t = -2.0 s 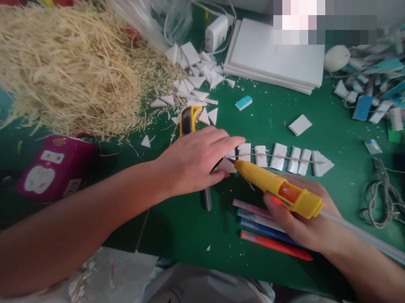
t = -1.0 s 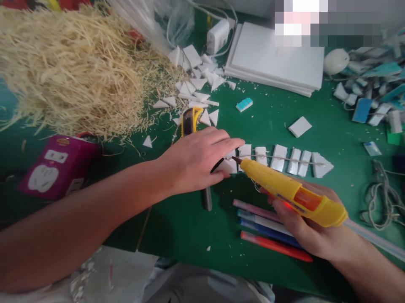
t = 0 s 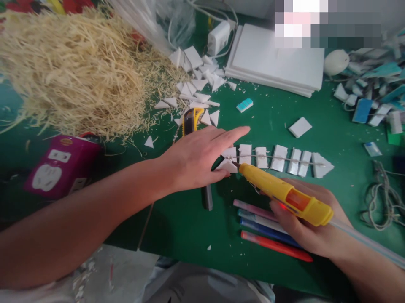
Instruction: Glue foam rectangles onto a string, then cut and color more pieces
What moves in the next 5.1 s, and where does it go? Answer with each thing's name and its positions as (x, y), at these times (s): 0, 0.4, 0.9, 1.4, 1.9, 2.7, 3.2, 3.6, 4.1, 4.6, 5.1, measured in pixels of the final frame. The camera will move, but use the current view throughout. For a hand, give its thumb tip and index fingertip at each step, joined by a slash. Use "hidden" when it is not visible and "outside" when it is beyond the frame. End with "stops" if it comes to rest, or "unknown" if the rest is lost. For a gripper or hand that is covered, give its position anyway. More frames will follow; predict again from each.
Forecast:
yellow hot glue gun: (289, 194) (289, 195) (290, 200) outside outside outside (382, 142) (391, 142) (383, 147) stops
left hand: (226, 165)/(246, 129) (224, 171)/(247, 133) (222, 167)/(245, 132) (222, 167)/(243, 134) (224, 166)/(243, 135) (224, 167)/(241, 135) (225, 164)/(241, 134) (227, 164)/(241, 134) (225, 162)/(239, 133) (226, 155)/(241, 129) (225, 155)/(241, 129)
right hand: (269, 199)/(280, 210) (271, 198)/(280, 210) (272, 204)/(279, 215) (377, 199)/(362, 188) (398, 156)/outside outside (353, 153)/(355, 156) (360, 152)/(363, 160) outside (331, 178)/(325, 150) (325, 180)/(318, 146)

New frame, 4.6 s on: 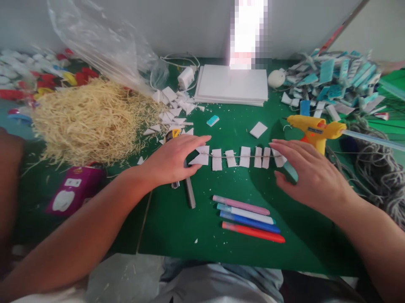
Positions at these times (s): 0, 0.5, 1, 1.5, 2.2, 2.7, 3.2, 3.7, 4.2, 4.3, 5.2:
yellow and black utility knife: (171, 137) (171, 137) (171, 137) (171, 137) (171, 137) (171, 137) (171, 137) (174, 156) (159, 126) (179, 128) (222, 149)
left hand: (199, 161)/(209, 139) (199, 161)/(210, 139) (196, 159)/(206, 138) (202, 154)/(215, 136) (194, 133)/(214, 119) (196, 156)/(205, 142) (172, 180)/(180, 174) (179, 146)/(169, 133) (165, 126)/(164, 104) (182, 127)/(182, 118) (219, 131)/(213, 138)
right hand: (281, 165)/(267, 144) (283, 168)/(266, 142) (271, 174)/(264, 152) (273, 177)/(269, 157) (271, 185)/(264, 164) (270, 184)/(259, 166) (275, 187)/(254, 175) (267, 182)/(257, 168) (279, 175)/(264, 166) (281, 175)/(267, 166) (272, 182)/(261, 172)

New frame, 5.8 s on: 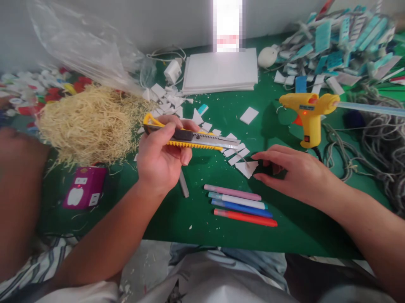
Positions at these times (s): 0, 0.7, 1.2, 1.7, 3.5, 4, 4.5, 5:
string of white foam pieces: (228, 138) (227, 139) (225, 141) (225, 140) (235, 141) stops
yellow and black utility knife: (187, 137) (194, 145) (188, 147) (187, 144) (203, 176) (204, 179) stops
left hand: (184, 125)/(182, 131) (196, 134)/(197, 132) (179, 125)/(193, 125) (178, 125)/(189, 122) (232, 176)/(238, 169) (236, 183)/(242, 175) (236, 185)/(239, 176) (238, 182)/(242, 176)
right hand: (260, 171)/(251, 160) (259, 170)/(251, 163) (259, 169)/(251, 163) (258, 170)/(251, 165) (257, 169)/(251, 165) (251, 173)/(251, 168) stops

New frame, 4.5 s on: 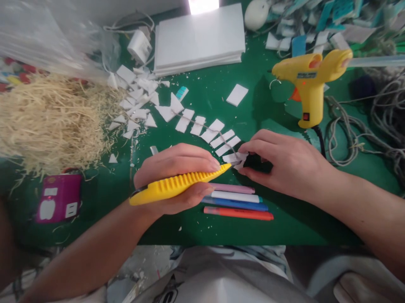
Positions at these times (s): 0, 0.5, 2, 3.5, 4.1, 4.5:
yellow and black utility knife: (180, 183) (185, 182) (192, 199) (196, 188) (196, 195) (195, 194)
left hand: (216, 186)/(221, 175) (221, 182)/(225, 174) (227, 192)/(238, 186) (237, 182)/(233, 174) (239, 176)/(244, 173) (237, 168)/(243, 171)

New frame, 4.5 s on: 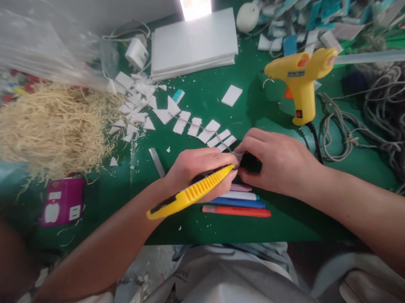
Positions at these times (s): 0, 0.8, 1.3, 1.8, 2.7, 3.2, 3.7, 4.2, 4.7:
yellow and black utility knife: (192, 193) (184, 193) (189, 192) (194, 196) (188, 192) (192, 193) (186, 202) (188, 202) (188, 199)
left hand: (231, 166)/(238, 169) (225, 168)/(235, 168) (229, 168)/(239, 168) (234, 167)/(237, 171) (231, 166)/(239, 168) (232, 167)/(237, 168) (228, 171)/(236, 168) (229, 176)/(236, 171) (229, 175)/(237, 169)

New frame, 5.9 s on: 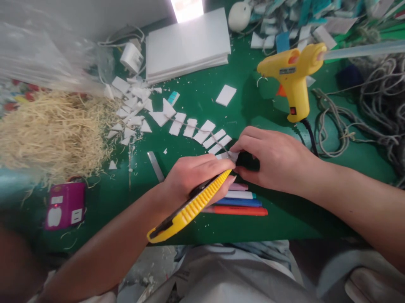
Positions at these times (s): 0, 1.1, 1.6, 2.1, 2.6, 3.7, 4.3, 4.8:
yellow and black utility knife: (191, 208) (181, 200) (179, 201) (182, 204) (185, 202) (181, 200) (186, 204) (190, 204)
left hand: (229, 174)/(236, 174) (222, 172)/(231, 170) (221, 173)/(229, 170) (222, 174)/(229, 171) (226, 172)/(232, 172) (222, 172)/(230, 170) (225, 172)/(231, 169) (229, 171)/(233, 170)

